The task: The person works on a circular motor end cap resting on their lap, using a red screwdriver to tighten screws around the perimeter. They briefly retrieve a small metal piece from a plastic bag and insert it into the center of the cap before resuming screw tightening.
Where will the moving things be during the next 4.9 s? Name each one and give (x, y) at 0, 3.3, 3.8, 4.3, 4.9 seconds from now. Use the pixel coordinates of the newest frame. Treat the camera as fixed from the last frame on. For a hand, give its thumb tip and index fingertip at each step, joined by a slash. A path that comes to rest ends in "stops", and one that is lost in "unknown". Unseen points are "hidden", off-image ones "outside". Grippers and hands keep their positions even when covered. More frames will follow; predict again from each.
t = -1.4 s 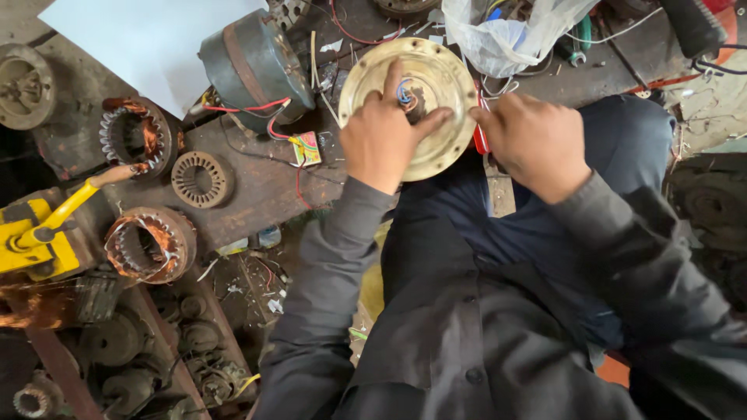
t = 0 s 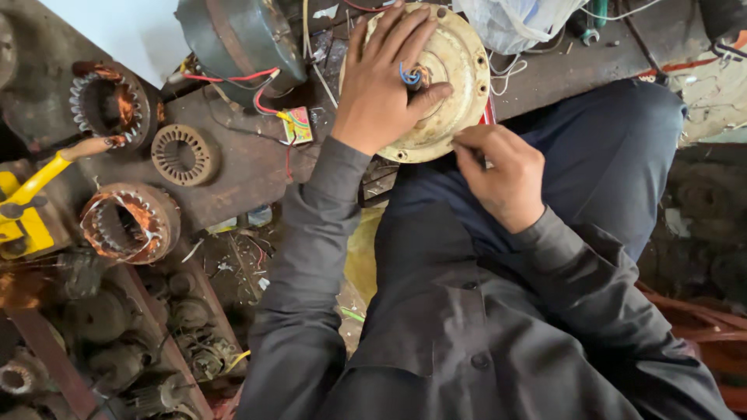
cream round motor housing: (414, 84) hidden hidden hidden (390, 69)
right hand: (459, 144)/(461, 135) (446, 113)/(447, 103) (443, 92)/(444, 88) (472, 99)/(473, 60) (429, 132)/(433, 97)

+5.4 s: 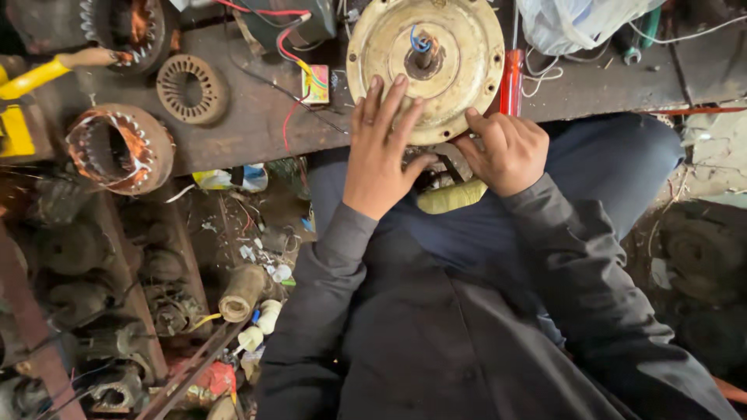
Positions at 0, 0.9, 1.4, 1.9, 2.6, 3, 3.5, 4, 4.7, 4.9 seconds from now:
left hand: (430, 154)/(422, 99) (433, 142)/(435, 131) (432, 135)/(433, 139) (431, 139)/(438, 138) stops
right hand: (456, 136)/(471, 116) (476, 123)/(472, 147) (465, 125)/(456, 135) (488, 165)/(490, 151) (453, 141)/(451, 129) (453, 145)/(442, 127) (456, 141)/(451, 129) stops

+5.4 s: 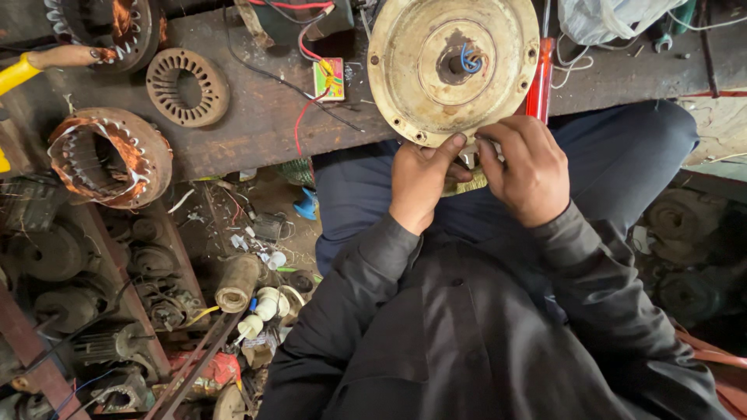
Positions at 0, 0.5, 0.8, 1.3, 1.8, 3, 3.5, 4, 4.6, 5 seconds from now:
left hand: (460, 137)/(461, 132) (462, 138)/(463, 130) (461, 138)/(463, 129) (463, 138)/(464, 132) (452, 128)/(461, 130) (486, 39)/outside (487, 33)/outside (484, 38)/outside (484, 38)/outside (470, 59)/outside
right hand: (484, 143)/(486, 129) (485, 144)/(486, 128) (483, 143)/(487, 129) (483, 142)/(488, 132) (482, 142)/(492, 136) (474, 135)/(500, 126) (469, 129)/(501, 126) (469, 135)/(500, 127) (479, 131)/(505, 131) (589, 93)/(626, 68)

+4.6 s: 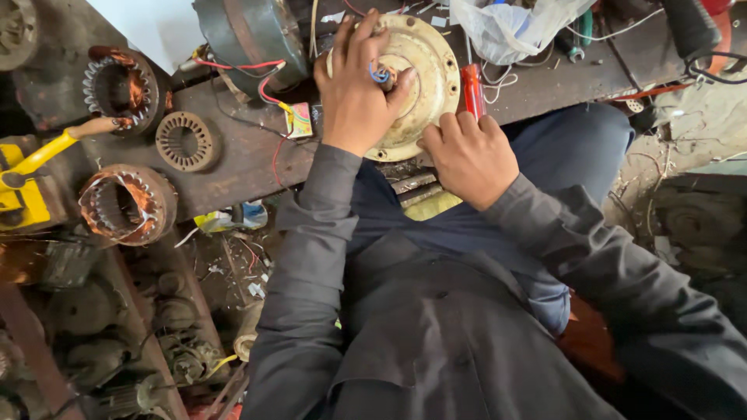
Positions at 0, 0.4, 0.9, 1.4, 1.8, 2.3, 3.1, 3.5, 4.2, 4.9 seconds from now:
cream round motor housing: (390, 87) (393, 88) (393, 100) (395, 82) (407, 71) (411, 78) (409, 102) (400, 113) (412, 97) (391, 95)
left hand: (413, 76)/(385, 39) (406, 92)/(374, 46) (409, 118)/(368, 66) (400, 119)/(374, 55) (379, 61)/(349, 13) (433, 109)/(372, 71) (373, 106)/(372, 93) (322, 140)/(333, 115) (320, 77)/(338, 85) (316, 61)/(324, 90)
right hand: (424, 147)/(444, 143) (499, 101)/(518, 78) (526, 71)/(540, 66) (441, 93)/(447, 87) (453, 106)/(470, 66) (489, 49)/(456, 77) (494, 43)/(470, 74) (522, 46)/(486, 81) (540, 45)/(507, 79) (441, 8)/(458, 44)

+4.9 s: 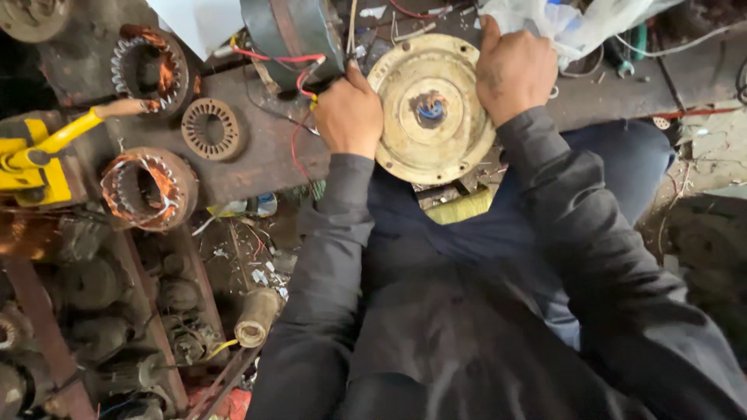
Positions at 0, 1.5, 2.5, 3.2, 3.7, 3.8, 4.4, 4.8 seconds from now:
cream round motor housing: (430, 108) (427, 122) (427, 122) (427, 122) (421, 124) (425, 120) stops
red-handled screwdriver: hidden (510, 87) (561, 118) (564, 125) (546, 143) (547, 138) (561, 117) (554, 116)
left hand: (353, 64)/(356, 94) (361, 64)/(354, 96) (512, 134)/(525, 119) (514, 138)/(523, 123) (461, 149)/(454, 70) (458, 144)/(448, 72) (453, 118)/(457, 72) (453, 115)/(457, 71)
right hand: (491, 21)/(503, 59) (519, 124)/(537, 98) (543, 138)/(628, 102) (542, 145)/(637, 124) (537, 157)/(595, 117) (538, 147)/(591, 100) (544, 126)/(603, 68) (545, 124)/(593, 62)

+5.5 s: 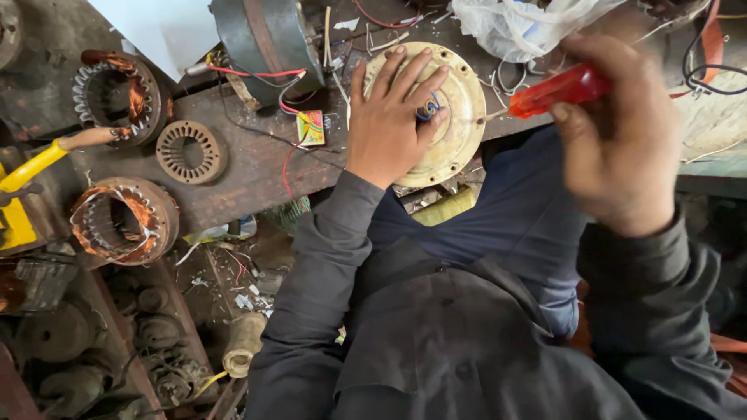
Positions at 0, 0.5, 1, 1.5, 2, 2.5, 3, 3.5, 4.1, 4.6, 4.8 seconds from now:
red-handled screwdriver: (546, 96) (550, 107) (542, 111) (542, 121) (566, 78) (556, 83) (552, 76) (542, 64) (549, 98) (545, 80) (555, 55)
left hand: (445, 113)/(446, 69) (444, 114)/(444, 70) (436, 122)/(436, 85) (433, 123)/(431, 92) (461, 121)/(418, 69) stops
right hand: (532, 98)/(582, 46) (572, 118)/(582, 78) (556, 124)/(577, 82) (547, 133)/(590, 68) (563, 81)/(652, 48) (550, 88)/(632, 43) (545, 78)/(615, 28) (556, 73)/(579, 22) (550, 77)/(589, 39) (533, 89)/(575, 54) (562, 72)/(608, 39)

